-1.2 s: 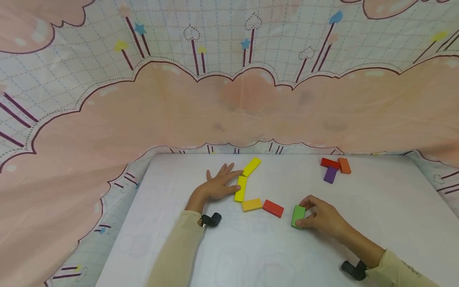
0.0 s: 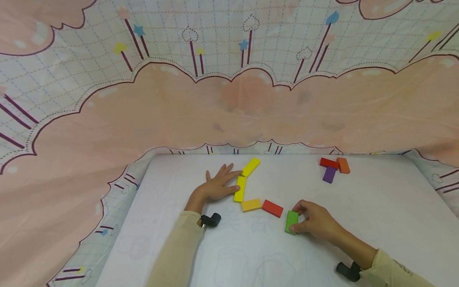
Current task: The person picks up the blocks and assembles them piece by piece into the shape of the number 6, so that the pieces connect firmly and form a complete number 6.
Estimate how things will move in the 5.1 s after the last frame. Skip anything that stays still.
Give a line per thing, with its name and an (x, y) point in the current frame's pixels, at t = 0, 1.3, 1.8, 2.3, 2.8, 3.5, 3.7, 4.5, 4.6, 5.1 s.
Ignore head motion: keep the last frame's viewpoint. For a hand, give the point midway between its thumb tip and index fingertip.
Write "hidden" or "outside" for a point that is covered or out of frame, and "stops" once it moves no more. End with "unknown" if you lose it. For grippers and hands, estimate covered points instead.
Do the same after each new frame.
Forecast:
right hand: (285, 221) (282, 224) (282, 224) (280, 224) (281, 225) (281, 224) (282, 222) (331, 168) (333, 166) (339, 161)

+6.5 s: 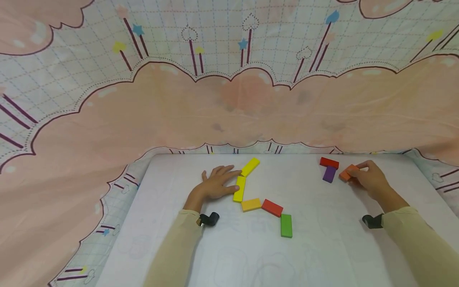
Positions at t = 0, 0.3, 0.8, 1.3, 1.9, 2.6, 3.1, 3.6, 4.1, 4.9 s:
orange block: (349, 173) (345, 177) (328, 190) (313, 208) (300, 222) (285, 239) (279, 246) (275, 246) stops
right hand: (348, 169) (340, 170) (321, 186) (307, 205) (295, 221) (284, 239) (278, 245) (275, 247) (274, 246) (272, 243)

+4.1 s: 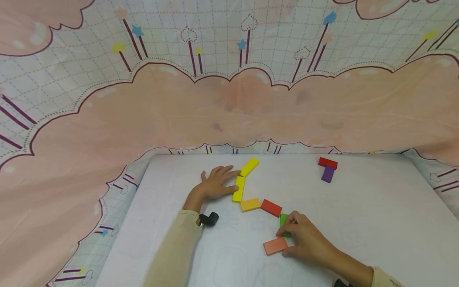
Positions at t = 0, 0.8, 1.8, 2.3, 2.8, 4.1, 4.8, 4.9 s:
purple block: (328, 174) (328, 174) (328, 174) (328, 174) (328, 174) (324, 176) (306, 185) (303, 185)
right hand: (274, 246) (271, 244) (273, 238) (292, 199) (316, 174) (319, 172) (298, 180) (296, 181)

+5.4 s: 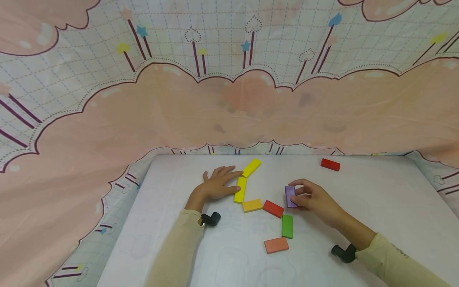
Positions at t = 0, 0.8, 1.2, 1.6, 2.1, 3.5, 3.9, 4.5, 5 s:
purple block: (291, 197) (269, 214) (260, 222) (253, 233) (253, 236) (252, 241) stops
right hand: (284, 191) (263, 207) (255, 215) (248, 226) (245, 232) (244, 235) stops

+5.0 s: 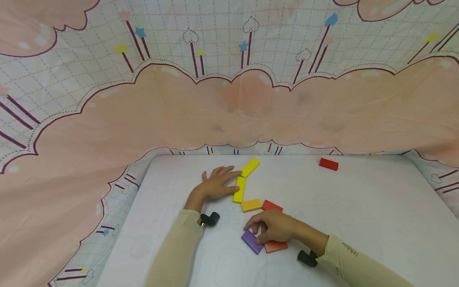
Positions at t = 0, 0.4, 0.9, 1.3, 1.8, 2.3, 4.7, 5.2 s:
red block: (328, 164) (328, 164) (328, 164) (328, 164) (329, 163) (329, 164) (275, 201) (262, 209)
right hand: (244, 236) (246, 230) (264, 204) (294, 172) (318, 162) (323, 165) (268, 199) (255, 208)

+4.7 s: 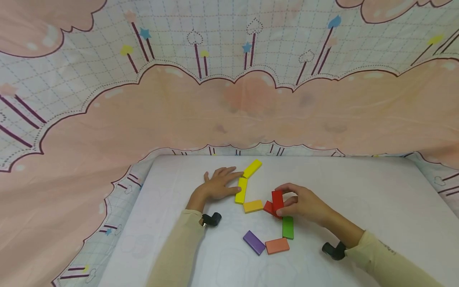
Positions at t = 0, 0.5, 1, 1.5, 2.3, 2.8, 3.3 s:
red block: (278, 202) (264, 210) (253, 214) (244, 220) (240, 223) stops
right hand: (270, 200) (257, 209) (247, 214) (238, 220) (234, 222) (234, 222) (237, 218)

